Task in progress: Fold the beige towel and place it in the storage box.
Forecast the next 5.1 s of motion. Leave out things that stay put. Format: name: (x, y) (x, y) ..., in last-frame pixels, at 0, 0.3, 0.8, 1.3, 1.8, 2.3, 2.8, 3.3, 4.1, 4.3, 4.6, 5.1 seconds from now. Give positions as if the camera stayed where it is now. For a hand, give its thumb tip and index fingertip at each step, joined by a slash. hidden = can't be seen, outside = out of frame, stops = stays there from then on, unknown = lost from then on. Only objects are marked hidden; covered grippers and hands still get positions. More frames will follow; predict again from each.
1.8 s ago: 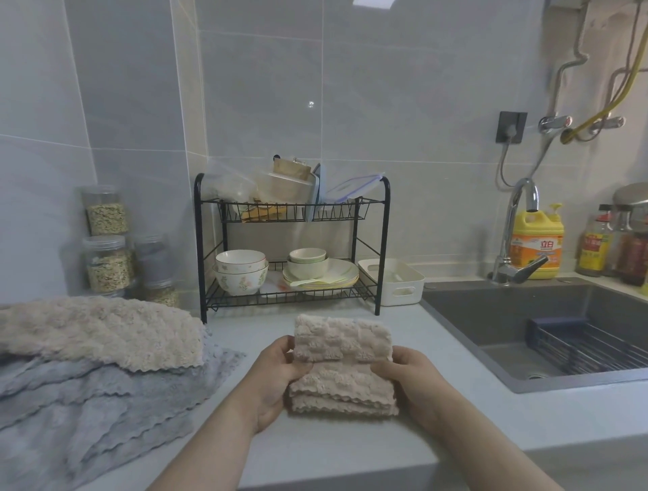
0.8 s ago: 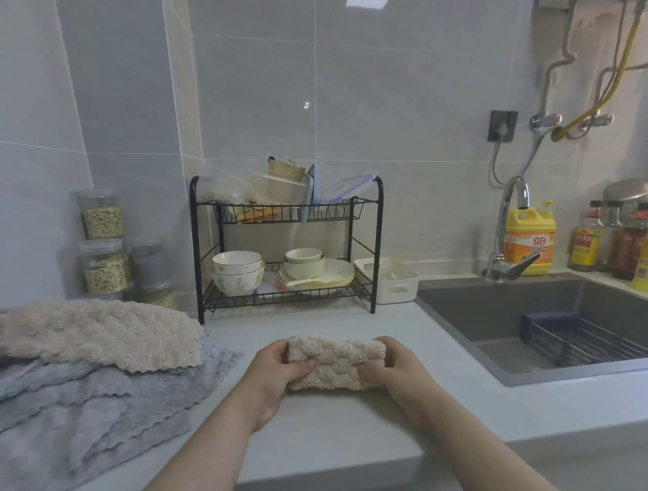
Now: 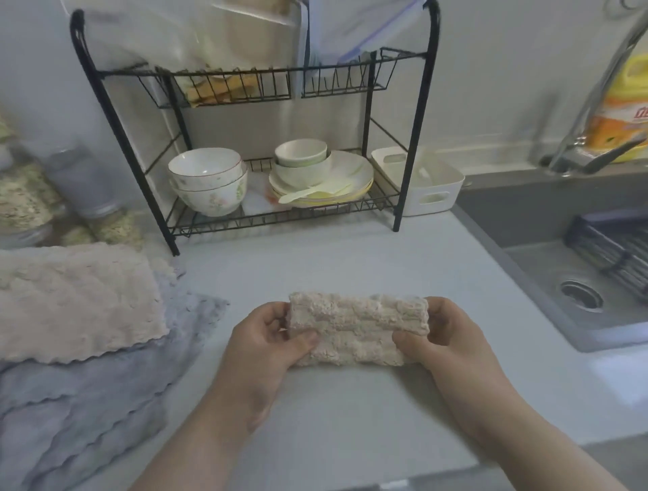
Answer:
beige textured towel: (357, 329) (356, 326) outside hidden hidden hidden outside outside outside outside stops
left hand: (314, 338)/(309, 316) (321, 324)/(321, 312) outside unknown
right hand: (399, 340)/(400, 319) (392, 322)/(397, 308) outside unknown

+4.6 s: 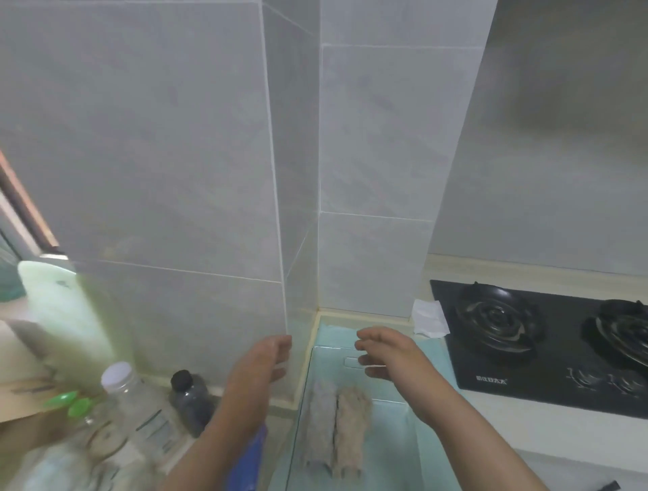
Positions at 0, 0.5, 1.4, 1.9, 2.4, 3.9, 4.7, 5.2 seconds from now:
left hand: (282, 338)/(295, 340) outside unknown
right hand: (364, 343)/(356, 337) (392, 461)/(372, 436) unknown

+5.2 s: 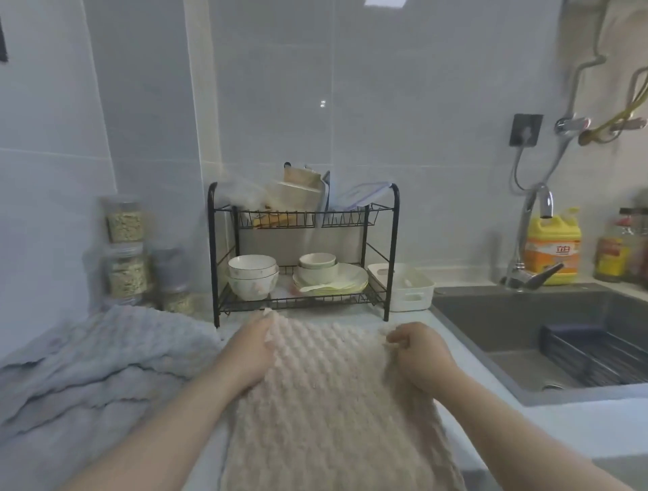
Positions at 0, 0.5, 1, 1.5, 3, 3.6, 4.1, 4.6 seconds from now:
beige textured towel: (334, 410) (336, 425) (335, 398) (334, 394) (332, 404) (333, 400) (349, 398) (322, 402)
left hand: (272, 339)/(270, 306) (307, 416)/(303, 366) (295, 336)/(292, 320) (274, 321)/(272, 325) (257, 422)/(252, 432) (306, 402)/(298, 363) (290, 396)/(287, 369) (277, 410)/(289, 384)
right hand: (406, 351)/(386, 340) (365, 395)/(367, 364) (372, 332)/(372, 334) (377, 316)/(376, 320) (425, 419)/(421, 427) (373, 381)/(384, 375) (422, 355)/(431, 347) (315, 347)/(311, 336)

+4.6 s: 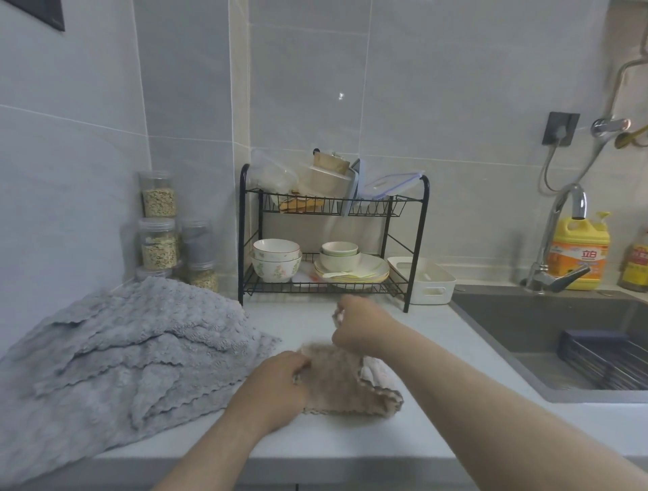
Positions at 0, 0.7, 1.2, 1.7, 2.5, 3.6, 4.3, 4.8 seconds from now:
beige textured towel: (346, 382) (338, 371) (336, 371) (335, 374) (359, 357) (367, 354) (365, 351) (363, 343)
left hand: (305, 384)/(315, 362) (314, 380)/(333, 367) (296, 375)/(314, 370) (325, 384)/(319, 347) (346, 347)/(346, 338) (353, 365)/(335, 334) (338, 353)/(338, 342) (338, 346)/(341, 336)
right hand: (344, 328)/(339, 317) (361, 399)/(362, 362) (369, 381)/(353, 359) (359, 376)/(354, 346) (382, 360)/(383, 366) (389, 361)/(391, 331) (392, 355)/(394, 343) (391, 347)/(392, 338)

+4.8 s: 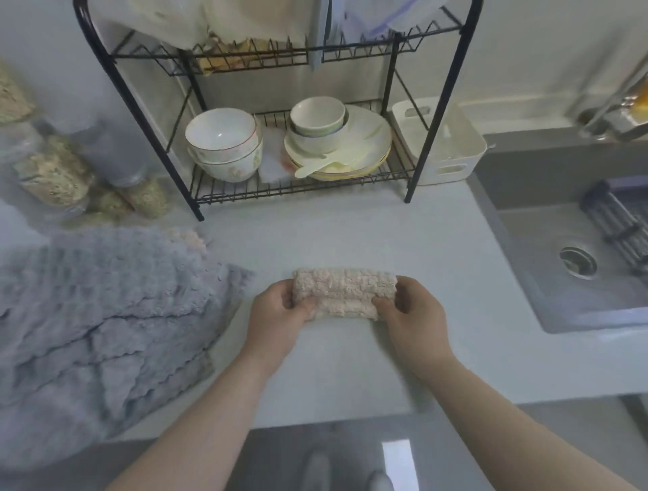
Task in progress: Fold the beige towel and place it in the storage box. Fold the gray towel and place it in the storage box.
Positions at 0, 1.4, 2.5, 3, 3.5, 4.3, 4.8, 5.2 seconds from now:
beige textured towel: (344, 294) hidden hidden outside outside outside stops

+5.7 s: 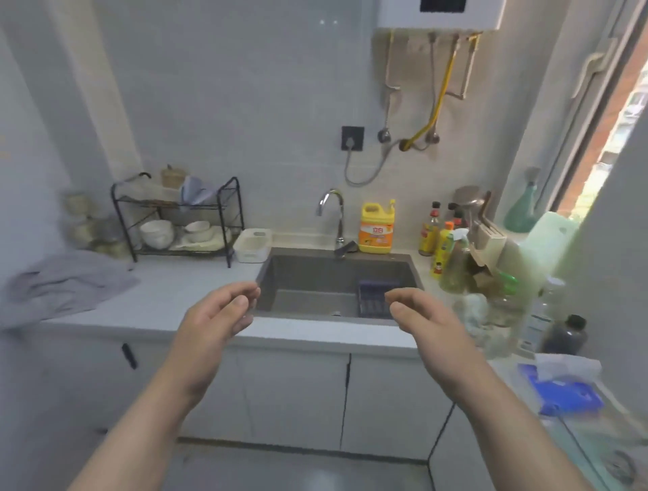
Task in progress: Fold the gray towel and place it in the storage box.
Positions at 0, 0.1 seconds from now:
left hand: (241, 302)/(257, 287) (166, 309)/(185, 293)
right hand: (390, 303)/(382, 294) (321, 300)/(313, 289)

